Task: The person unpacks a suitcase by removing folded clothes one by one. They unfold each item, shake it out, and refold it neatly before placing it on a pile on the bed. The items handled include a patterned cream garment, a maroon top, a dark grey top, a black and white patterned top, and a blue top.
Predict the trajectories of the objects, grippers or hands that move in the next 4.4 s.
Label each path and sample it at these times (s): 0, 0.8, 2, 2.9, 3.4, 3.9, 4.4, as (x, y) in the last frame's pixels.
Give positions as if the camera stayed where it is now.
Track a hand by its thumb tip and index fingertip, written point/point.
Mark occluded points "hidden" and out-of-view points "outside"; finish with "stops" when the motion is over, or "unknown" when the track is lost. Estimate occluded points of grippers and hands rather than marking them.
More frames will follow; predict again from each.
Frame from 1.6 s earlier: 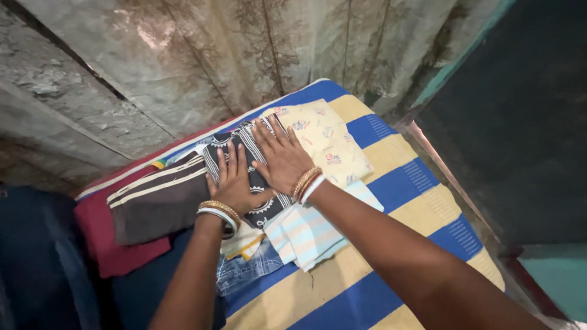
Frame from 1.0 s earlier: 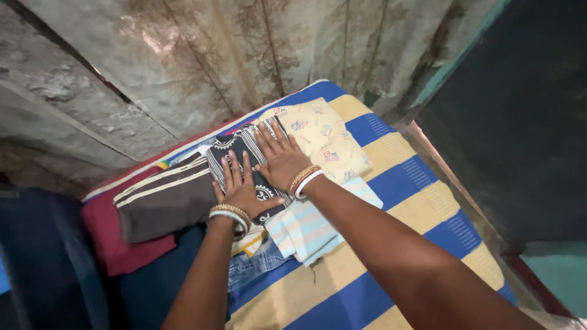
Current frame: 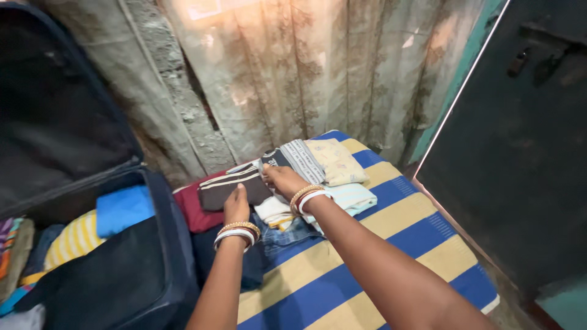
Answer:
blue top with black panels: (125, 210) (125, 210) (125, 210) (137, 203) (116, 216) (68, 261) (83, 269)
left hand: (240, 185)/(245, 186) (125, 216)/(144, 213) (113, 235)/(120, 232) (127, 222)/(135, 220) (97, 239)/(117, 230) outside/(41, 260) outside/(24, 277)
right hand: (265, 165)/(261, 176) (175, 203)/(169, 211) (133, 229)/(141, 227) (138, 224)/(132, 200) (121, 229)/(107, 213) (72, 232)/(86, 216) (132, 210)/(128, 224)

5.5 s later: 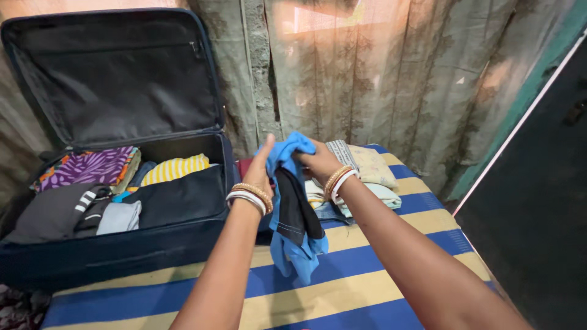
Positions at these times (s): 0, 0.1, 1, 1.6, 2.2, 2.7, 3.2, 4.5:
blue top with black panels: (293, 202) (295, 200) (284, 206) (275, 208) (279, 204) (271, 207) (269, 215) (259, 216)
left hand: (268, 142)/(280, 146) (282, 152)/(284, 153) (276, 146)/(266, 152) (269, 164)/(273, 162) (248, 145)/(248, 155) (251, 138)/(248, 138) (255, 143)/(240, 135) (236, 123)/(235, 124)
right hand: (292, 154)/(289, 148) (298, 149)/(296, 140) (288, 143)/(289, 142) (288, 131)/(286, 131) (291, 144)/(289, 144) (266, 156)/(267, 154) (284, 154)/(276, 145) (284, 198)/(285, 198)

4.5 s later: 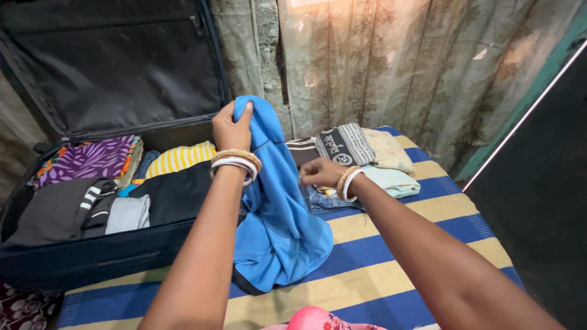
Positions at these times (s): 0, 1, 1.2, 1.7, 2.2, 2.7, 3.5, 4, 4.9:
blue top with black panels: (276, 204) (283, 194) (284, 208) (277, 190) (281, 205) (277, 207) (284, 200) (289, 189) (296, 176)
left hand: (250, 103)/(249, 104) (217, 98)/(223, 103) (289, 133)/(282, 131) (242, 98)/(237, 102) (283, 158)/(278, 148) (262, 143)/(252, 146) (283, 126)/(283, 123) (278, 150)/(276, 139) (279, 186)/(268, 180)
right hand: (301, 183)/(301, 184) (298, 171)/(300, 168) (285, 148)/(286, 148) (299, 174)/(302, 168) (281, 154)/(281, 147) (307, 147)/(307, 138) (291, 138)/(299, 129) (297, 115)/(298, 112) (319, 89)/(323, 83)

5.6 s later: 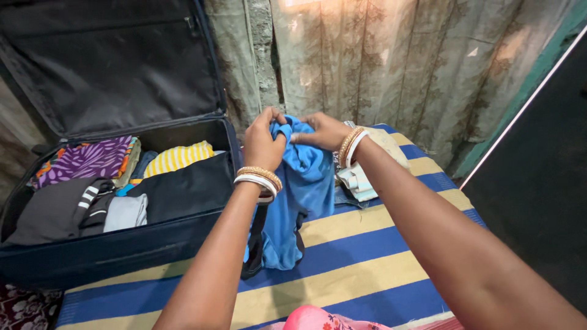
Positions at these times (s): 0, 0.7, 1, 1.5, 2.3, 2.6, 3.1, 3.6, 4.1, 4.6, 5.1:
blue top with black panels: (290, 191) (288, 181) (289, 182) (285, 180) (288, 183) (285, 199) (291, 179) (307, 159) (310, 175) (298, 173) (298, 181)
left hand: (283, 132)/(281, 123) (269, 161)/(269, 165) (257, 158)/(259, 159) (272, 159)/(272, 158) (282, 159)/(297, 160) (252, 141)/(277, 142) (269, 113)/(288, 119) (260, 112)/(263, 103) (276, 131)/(274, 131) (248, 120)/(250, 119) (264, 132)/(243, 110)
right hand: (289, 141)/(285, 134) (301, 109)/(299, 109) (297, 112)/(296, 111) (301, 112)/(303, 106) (261, 103)/(261, 82) (319, 117)/(328, 128) (320, 115)/(310, 126) (351, 83)/(344, 92) (342, 119)/(338, 119) (334, 106)/(326, 107) (338, 107)/(334, 100)

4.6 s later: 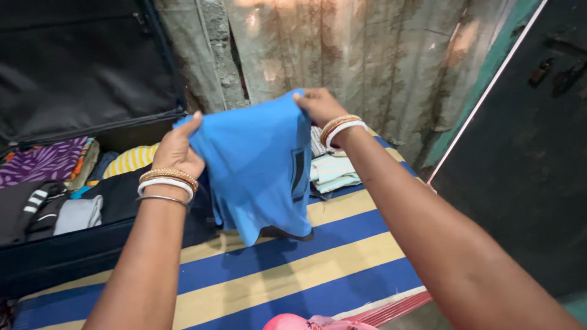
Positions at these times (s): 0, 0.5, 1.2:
left hand: (201, 112)/(205, 112) (221, 125)/(199, 104) (221, 123)/(206, 126)
right hand: (290, 96)/(285, 98) (294, 98)/(292, 91) (283, 114)/(291, 108)

